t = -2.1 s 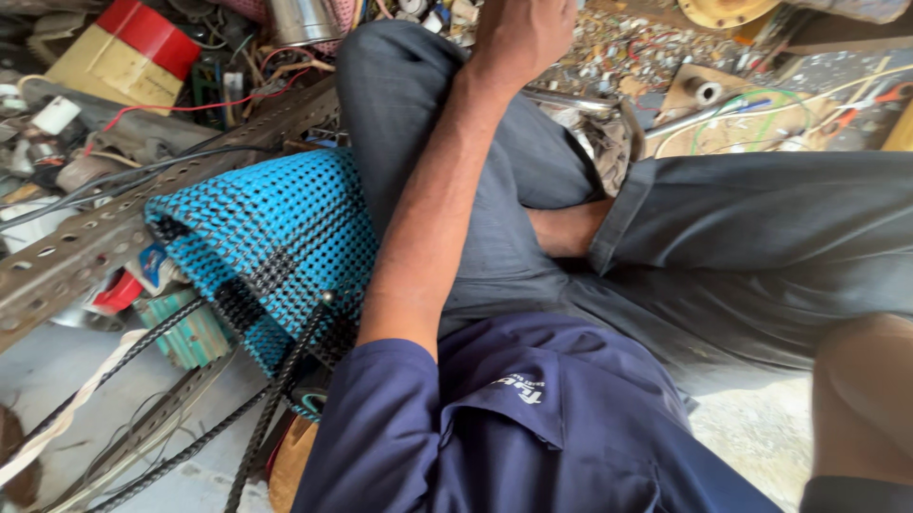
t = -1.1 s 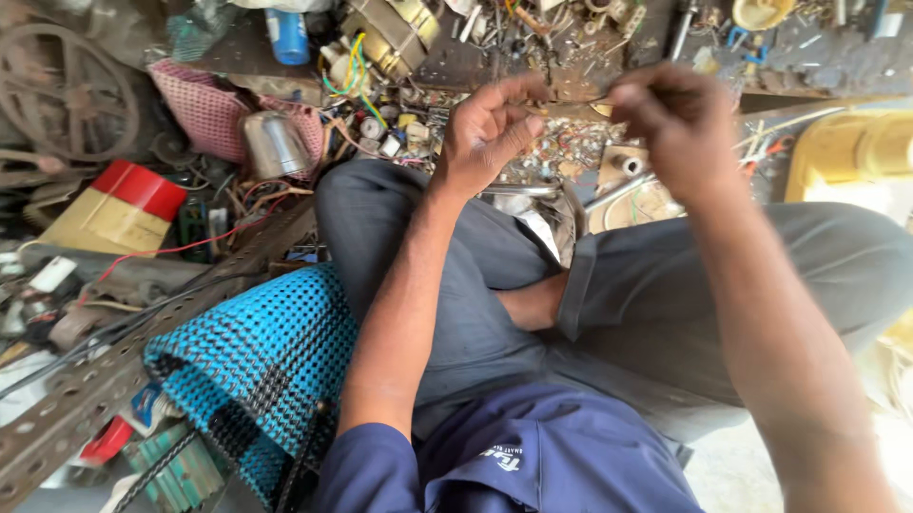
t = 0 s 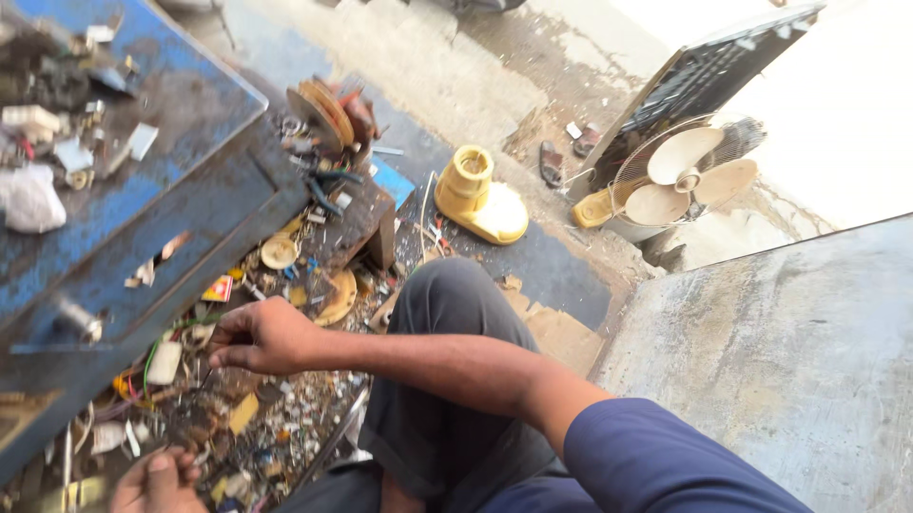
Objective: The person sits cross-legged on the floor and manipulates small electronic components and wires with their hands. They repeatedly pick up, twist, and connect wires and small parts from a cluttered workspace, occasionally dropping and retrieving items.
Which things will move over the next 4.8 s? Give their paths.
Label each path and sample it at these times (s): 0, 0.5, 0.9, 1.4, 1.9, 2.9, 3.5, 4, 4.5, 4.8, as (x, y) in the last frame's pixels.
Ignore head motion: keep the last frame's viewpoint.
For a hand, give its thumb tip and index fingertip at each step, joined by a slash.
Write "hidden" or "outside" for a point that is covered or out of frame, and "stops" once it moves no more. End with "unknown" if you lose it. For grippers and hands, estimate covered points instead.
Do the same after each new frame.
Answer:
thin black wire: (203, 379) (191, 397) (180, 414) (170, 430) (182, 424) (171, 410) hidden hidden hidden hidden
left hand: (156, 456)/(172, 459) (161, 451)/(149, 452) (169, 429)/(165, 420) (98, 469)/(109, 456) (177, 432)/(139, 423) (112, 466)/(89, 459) (194, 433)/(197, 437) (205, 429)/(194, 429) (206, 431)/(208, 426) (215, 429)/(219, 422)
right hand: (220, 359)/(222, 347) (221, 331)/(211, 323) (198, 409)/(167, 396) (198, 401)/(195, 404) (191, 417)/(188, 414) (188, 396)/(196, 396) (186, 439)/(174, 425) (193, 434)/(198, 413) (192, 422)/(205, 400) (194, 425)/(207, 402)

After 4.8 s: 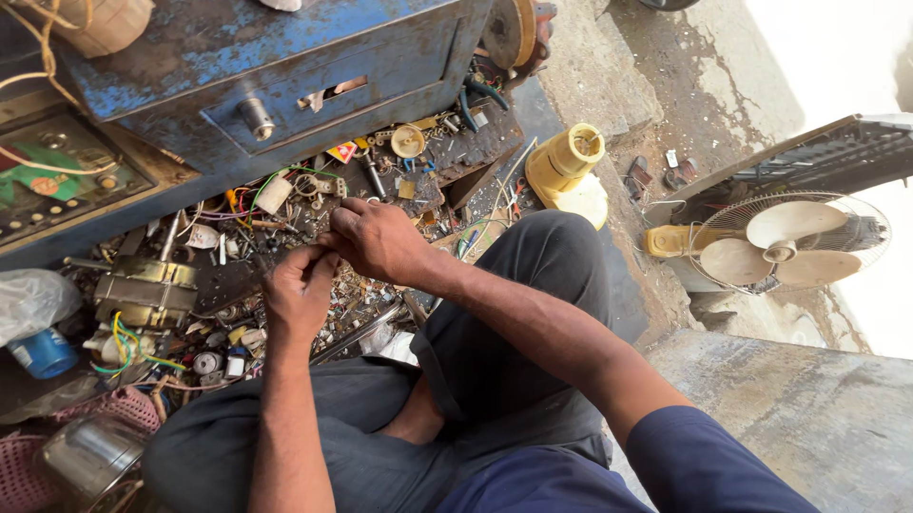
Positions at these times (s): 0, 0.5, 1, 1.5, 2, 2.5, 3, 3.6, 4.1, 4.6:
right hand: (323, 241)/(339, 228) (323, 242)/(339, 232) (330, 242)/(332, 234) (333, 244)/(332, 230) (330, 252)/(324, 245) (333, 248)/(334, 242) stops

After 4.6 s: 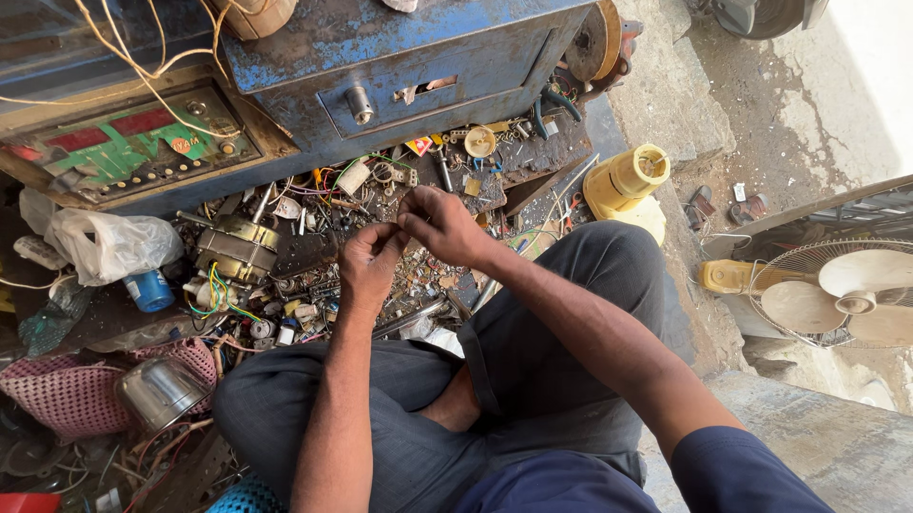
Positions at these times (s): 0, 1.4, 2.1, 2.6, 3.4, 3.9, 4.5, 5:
thin black wire: (401, 228) (405, 229) (404, 226) (402, 225) (409, 231) (410, 228) (418, 197) (409, 197)
left hand: (403, 235)/(405, 236) (400, 235)/(397, 229) (402, 231)/(399, 226) (402, 230)/(402, 229) (405, 233)/(399, 232) (405, 233)/(402, 231) (397, 232)/(395, 229) (369, 223)/(367, 218)
right hand: (402, 223)/(405, 218) (402, 220)/(404, 214) (403, 216)/(408, 214) (402, 216)/(407, 214) (403, 219)/(405, 219) (404, 215)/(404, 215) (435, 168)/(435, 170) (446, 157)/(449, 161)

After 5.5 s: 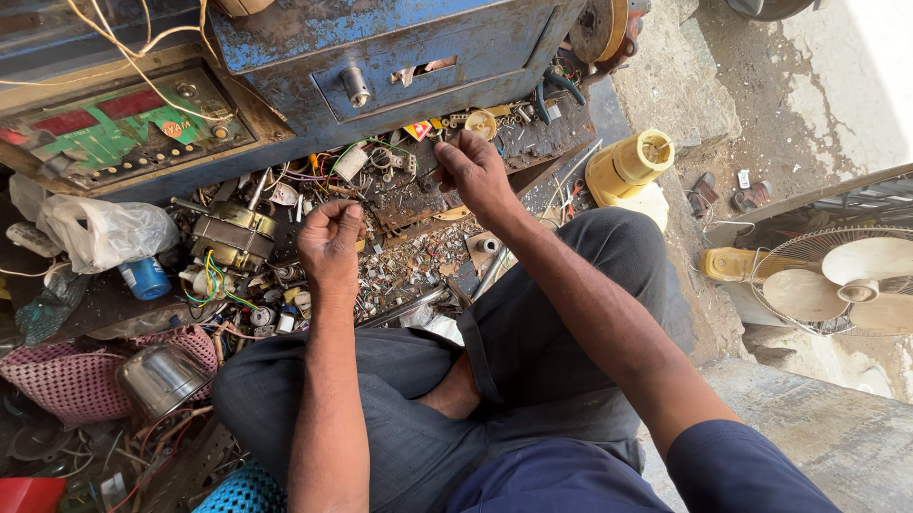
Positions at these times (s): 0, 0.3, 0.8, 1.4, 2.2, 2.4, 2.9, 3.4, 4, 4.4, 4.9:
thin black wire: (404, 185) (404, 187) (393, 192) (394, 211) (418, 201) (416, 185) (412, 182) (389, 219) (381, 198) (383, 209) (386, 221)
left hand: (357, 210)/(355, 206) (354, 209)/(352, 207) (374, 212)/(366, 198) (397, 214)/(401, 216) (413, 229)/(416, 227) (397, 224)/(398, 223) (377, 216)/(375, 215) (383, 219)/(378, 219) (358, 211)/(358, 203) (378, 210)/(374, 203) (394, 221)/(379, 198)
right hand: (440, 145)/(444, 159) (436, 148)/(448, 174) (413, 177)/(425, 198) (396, 207)/(401, 206) (426, 169)/(425, 171) (440, 152)/(439, 156) (443, 145)/(445, 146) (397, 222)/(392, 212) (399, 194)/(406, 205) (391, 212)/(389, 204) (395, 220)/(400, 215)

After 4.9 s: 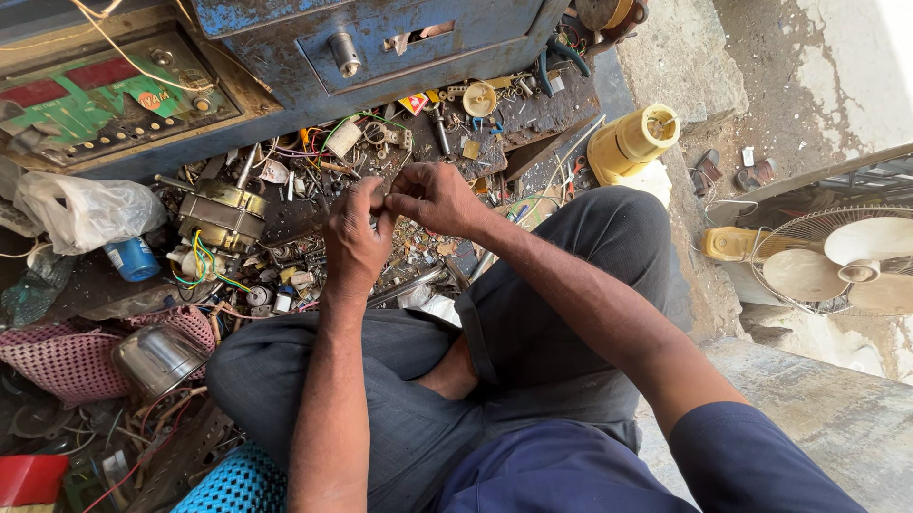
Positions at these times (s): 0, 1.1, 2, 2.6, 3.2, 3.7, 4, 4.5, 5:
thin black wire: (385, 204) (396, 193) (396, 194) (400, 188) (397, 184) (400, 184) (397, 184) (402, 175) (408, 156)
left hand: (394, 203)/(377, 179) (400, 196)/(399, 195) (400, 194)/(402, 195) (398, 195)/(399, 196) (394, 197)/(396, 194) (398, 198)/(399, 193) (395, 200)/(393, 195) (398, 200)/(399, 197) (382, 196)/(380, 187)
right hand: (395, 202)/(400, 197) (399, 180)/(404, 180) (397, 182)/(401, 182) (401, 176)/(408, 177) (401, 172)/(409, 175) (401, 169)/(409, 173) (400, 167)/(408, 173) (414, 149)/(417, 154) (443, 116)/(443, 123)

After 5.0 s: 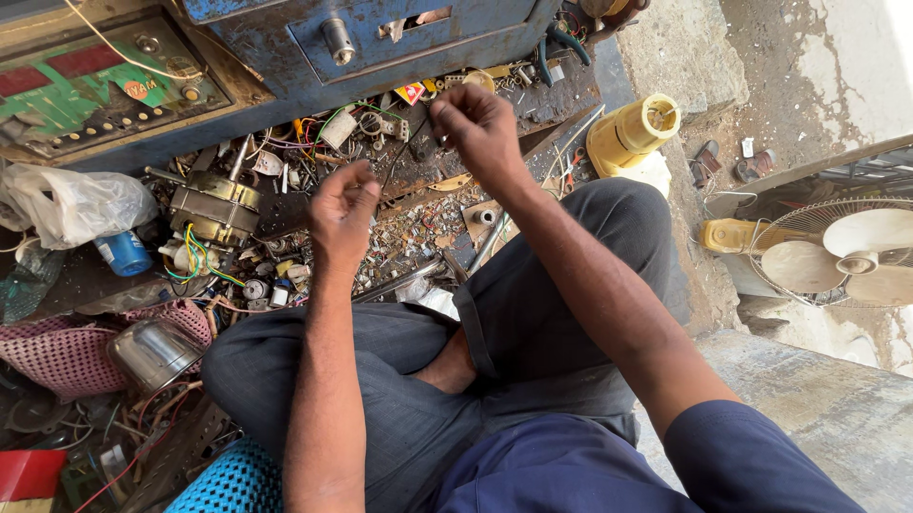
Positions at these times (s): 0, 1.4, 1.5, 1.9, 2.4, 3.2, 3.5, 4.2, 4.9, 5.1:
thin black wire: (404, 145) (411, 175) (410, 173) (405, 169) (396, 173) (396, 160) (390, 168) (375, 174) (391, 173) hidden
left hand: (377, 187)/(375, 178) (370, 184)/(364, 178) (369, 184)/(361, 179) (361, 177)/(364, 183) (344, 171)/(356, 202) (370, 184)/(360, 176) (372, 182)/(364, 177) (346, 169)/(356, 184) (356, 175)/(356, 179) (346, 171)/(350, 176)
right hand: (439, 104)/(440, 111) (430, 130)/(430, 126) (430, 131)/(429, 129) (431, 130)/(429, 129) (422, 131)/(430, 134) (420, 136)/(420, 132) (407, 160)/(395, 140) (397, 190)/(399, 187) (415, 145)/(411, 131) (424, 135)/(421, 122)

